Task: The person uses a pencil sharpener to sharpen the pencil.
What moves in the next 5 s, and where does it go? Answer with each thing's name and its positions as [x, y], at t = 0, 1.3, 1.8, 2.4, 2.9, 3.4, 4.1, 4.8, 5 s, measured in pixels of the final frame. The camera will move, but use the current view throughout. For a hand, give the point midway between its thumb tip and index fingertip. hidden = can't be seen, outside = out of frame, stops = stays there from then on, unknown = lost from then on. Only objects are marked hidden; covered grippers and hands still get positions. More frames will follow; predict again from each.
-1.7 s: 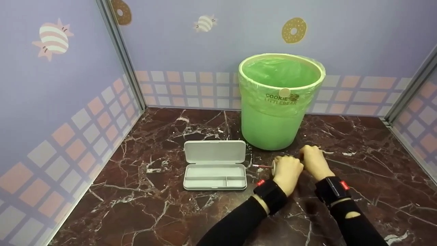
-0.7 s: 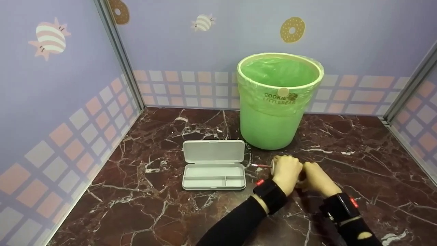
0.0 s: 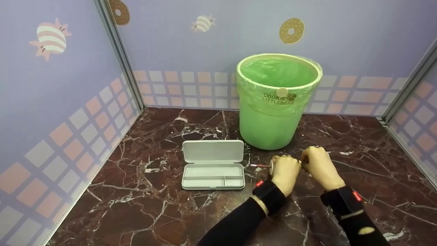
red pencil: [261, 165] [261, 165] hidden hidden hidden [261, 166] [258, 166] [233, 157] [232, 155]
left hand: [292, 162] [283, 163] [263, 162] [263, 164] [262, 162] [260, 164] [258, 165] [229, 155] [227, 155]
right hand: [301, 162] [295, 177] [294, 178] [274, 164] stops

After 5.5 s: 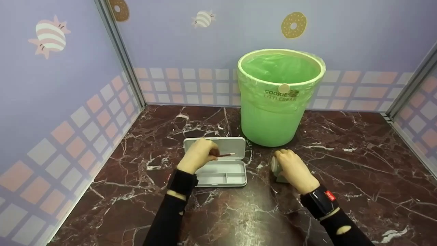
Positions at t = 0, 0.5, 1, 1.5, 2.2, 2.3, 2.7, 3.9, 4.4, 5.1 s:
red pencil: [220, 156] [211, 168] [211, 170] [215, 165] stops
green hand-crank pencil sharpener: [280, 169] [280, 169] [281, 169] [285, 168] [285, 168] [285, 168] [285, 168] [281, 157] [278, 150] [266, 137]
left hand: [216, 155] [204, 164] [203, 164] [186, 172] [196, 173] [196, 173] [209, 164] [271, 161] [266, 151] [258, 138]
right hand: [277, 163] [277, 163] [277, 163] [244, 165] [246, 178] [247, 178] [265, 153] [279, 149] [285, 143] [274, 146]

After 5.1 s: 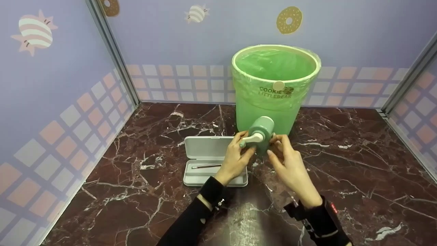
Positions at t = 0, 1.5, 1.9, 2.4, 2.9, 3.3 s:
green hand-crank pencil sharpener: [260, 135] [263, 144] [255, 140] [253, 138] [256, 141] [258, 143]
clear plastic shavings drawer: hidden hidden [275, 148] [287, 143] [307, 81] [302, 58]
left hand: [253, 136] [257, 148] [249, 145] [247, 144] [249, 145] [252, 148]
right hand: [268, 144] [265, 149] [276, 147] [291, 140] [311, 81] [301, 55]

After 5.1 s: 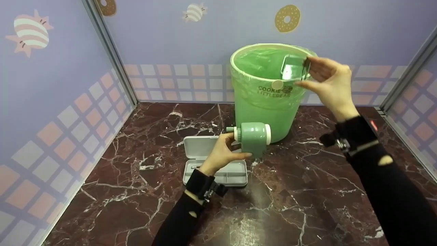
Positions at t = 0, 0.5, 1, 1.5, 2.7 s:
green hand-crank pencil sharpener: [253, 138] [250, 136] [255, 140] [263, 145] [273, 156]
clear plastic shavings drawer: [295, 69] [289, 133] [276, 147] hidden hidden
left hand: [247, 143] [246, 141] [250, 145] [256, 149] [263, 157]
right hand: [300, 68] [292, 131] [276, 145] [270, 150] [270, 152]

